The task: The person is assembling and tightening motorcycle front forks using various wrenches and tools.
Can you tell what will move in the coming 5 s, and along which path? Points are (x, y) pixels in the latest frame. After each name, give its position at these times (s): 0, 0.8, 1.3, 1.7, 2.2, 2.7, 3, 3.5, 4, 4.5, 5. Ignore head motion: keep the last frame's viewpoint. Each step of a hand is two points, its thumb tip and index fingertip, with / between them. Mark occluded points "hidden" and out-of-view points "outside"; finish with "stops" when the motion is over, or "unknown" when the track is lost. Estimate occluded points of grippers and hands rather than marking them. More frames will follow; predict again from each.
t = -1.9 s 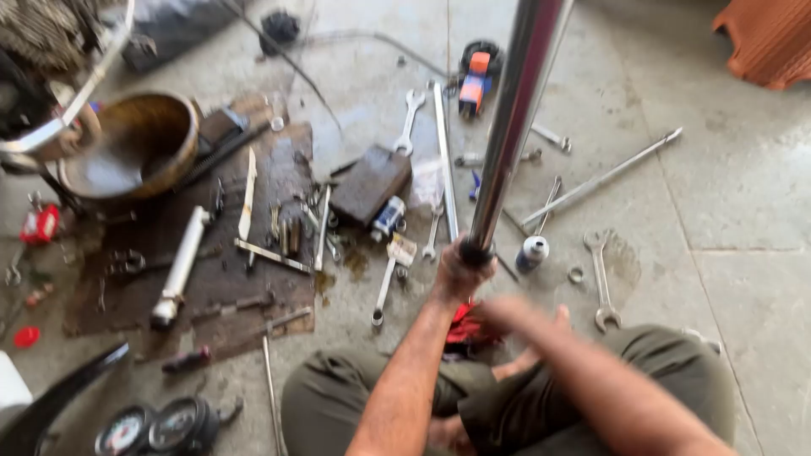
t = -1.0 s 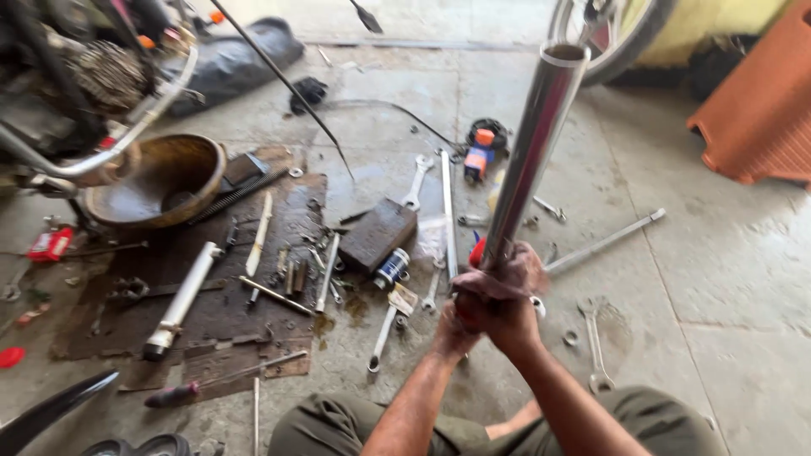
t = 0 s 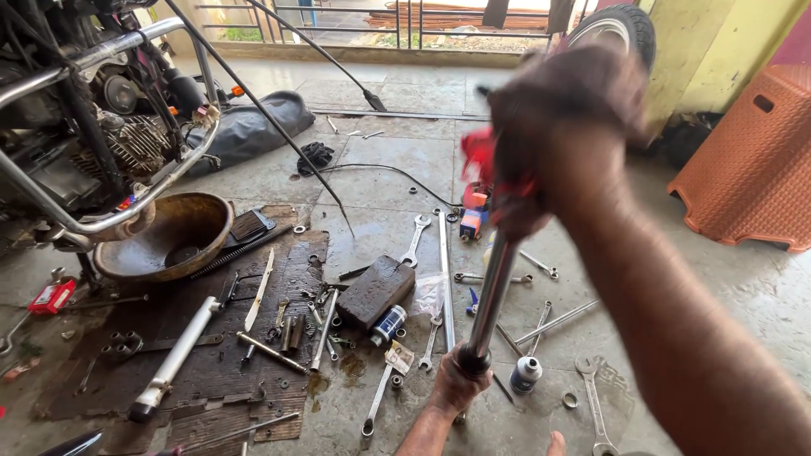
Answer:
chrome motorcycle fork leg: (501, 266) (477, 258) (510, 244) (502, 251) (500, 283) (500, 264) (502, 275) (535, 282) (523, 317) (510, 353) (517, 274)
red cleaning rag: (513, 158) (466, 344) (499, 338) (524, 295) (581, 183) (592, 288) (595, 312) outside stops
blue and silver fork oil bottle: (525, 375) (525, 375) (525, 375) (525, 375) (525, 375) (525, 375) (525, 375) (550, 386) (570, 345) (602, 278) (664, 149)
left hand: (491, 370)/(485, 356) (456, 348)/(469, 347) (463, 329)/(476, 333) (493, 368)/(488, 356) (495, 373)/(490, 360) (495, 371)/(489, 366) (500, 382)/(496, 370) (514, 388)/(505, 365) unknown
right hand: (506, 144)/(515, 131) (451, 367)/(453, 331) (453, 332)/(464, 321) (467, 289)/(481, 264) (497, 192)/(523, 161) (503, 264)/(526, 250) (512, 386)/(529, 361) (535, 418)/(564, 423) unknown

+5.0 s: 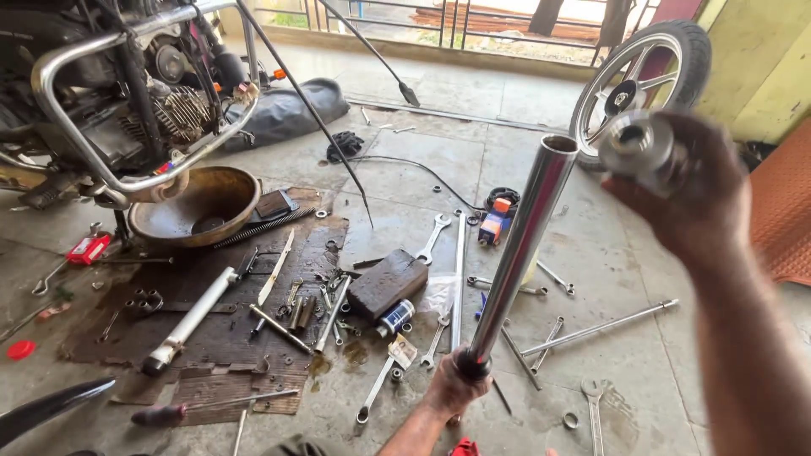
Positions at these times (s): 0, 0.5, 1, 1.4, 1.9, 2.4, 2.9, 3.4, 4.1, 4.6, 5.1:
chrome motorcycle fork leg: (509, 272) (505, 272) (511, 273) (510, 273) (509, 272) (509, 273) (510, 268) (507, 265) (505, 264) (505, 263) (512, 255)
blue and silver fork oil bottle: (644, 147) (607, 100) (605, 103) (600, 104) (593, 93) (587, 87) (591, 47) (572, 48) (569, 47) (589, 48) (577, 78)
right hand: (610, 177)/(665, 123) (582, 136)/(603, 62) (596, 143)/(601, 67) (597, 143)/(597, 69) (602, 132)/(583, 68) (589, 116)/(567, 78) (582, 128)/(544, 113) (571, 138)/(552, 112) (616, 107)/(526, 82) (716, 64)/outside (520, 382)/(520, 374)

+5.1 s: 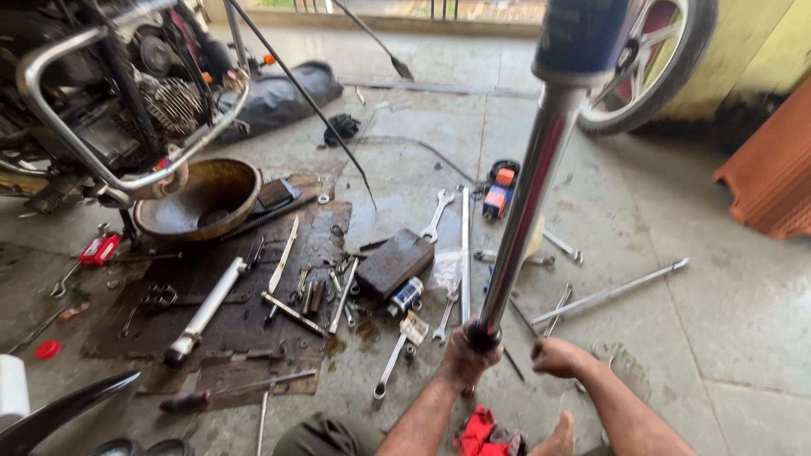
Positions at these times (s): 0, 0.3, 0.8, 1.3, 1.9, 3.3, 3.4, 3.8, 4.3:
blue and silver fork oil bottle: (583, 35) (567, 59) (567, 36) (571, 54) hidden (625, 13) (613, 6) (593, 4) (626, 46)
right hand: (532, 354)/(531, 347) (529, 374)/(531, 366) (528, 374)/(529, 366) (528, 375)/(527, 366) (511, 438)/(523, 431) (656, 167)/(613, 143) (718, 112)/(669, 19) (574, 44)/outside (650, 24)/(638, 4)

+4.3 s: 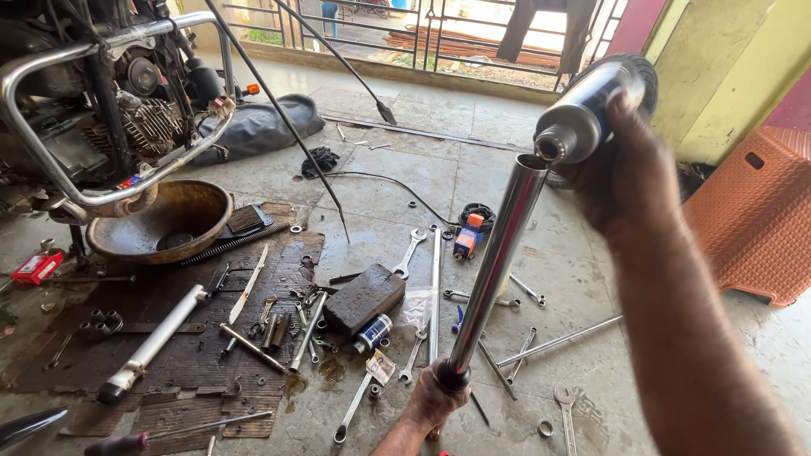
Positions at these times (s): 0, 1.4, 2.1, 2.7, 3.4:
chrome motorcycle fork leg: (488, 281) (482, 290) (511, 273) stops
red cleaning rag: outside outside (477, 455) (485, 350) (463, 356)
blue and silver fork oil bottle: (589, 114) (548, 385) stops
right hand: (610, 98)/(599, 81) (581, 382)/(559, 396) (488, 437)/(495, 448) (472, 390)/(470, 363) (460, 376)/(457, 347)

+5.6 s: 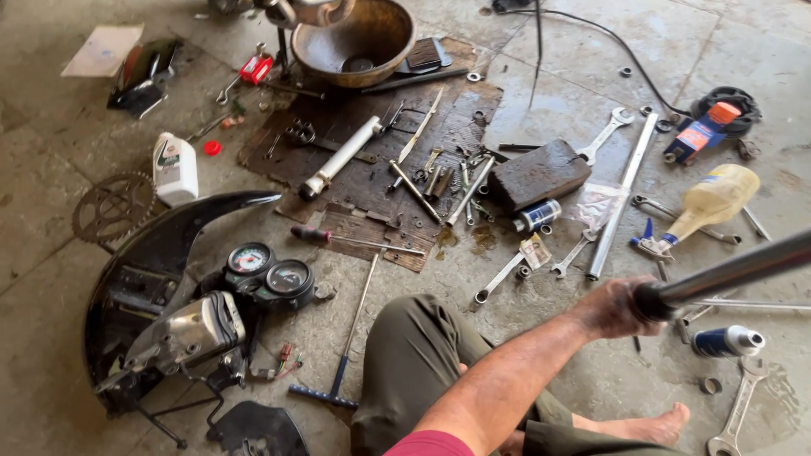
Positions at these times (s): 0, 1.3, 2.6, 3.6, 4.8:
chrome motorcycle fork leg: (716, 281) (668, 332) (774, 296) (755, 226) (734, 232)
left hand: (661, 323)/(666, 300) (434, 186)/(425, 176) (503, 244)/(502, 245) (606, 367)/(603, 368) (601, 363)/(610, 358)

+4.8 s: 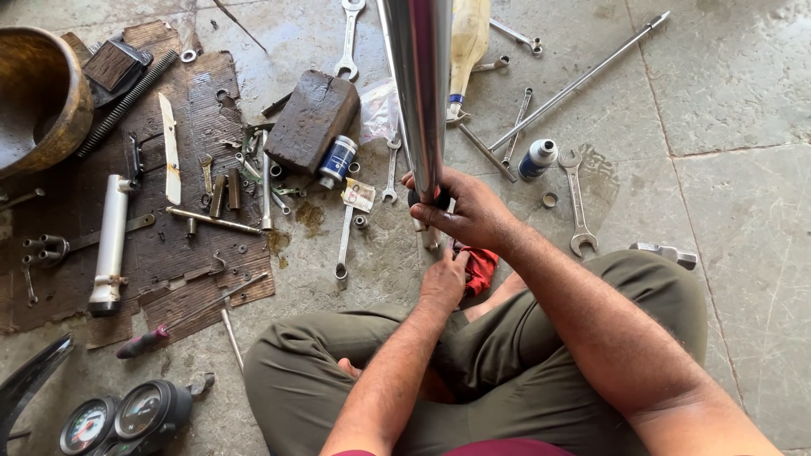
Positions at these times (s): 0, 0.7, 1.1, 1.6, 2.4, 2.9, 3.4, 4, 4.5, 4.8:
chrome motorcycle fork leg: (422, 127) (422, 131) (423, 133) (414, 126) (391, 55) (398, 70) (404, 75) (366, 104) (374, 83) (369, 92)
left hand: (458, 268)/(464, 257) (455, 270)/(462, 262) (452, 266)/(459, 254) (465, 262)/(465, 252) (470, 277)/(468, 280) (202, 63)/(218, 49) unknown
right hand: (411, 214)/(410, 184) (411, 216)/(409, 184) (411, 216)/(411, 186) (411, 216)/(410, 181) (411, 214)/(411, 184) (405, 205)/(398, 176) (406, 200)/(403, 174) (401, 217)/(412, 204) (401, 211)/(400, 187) (397, 210)/(407, 198)

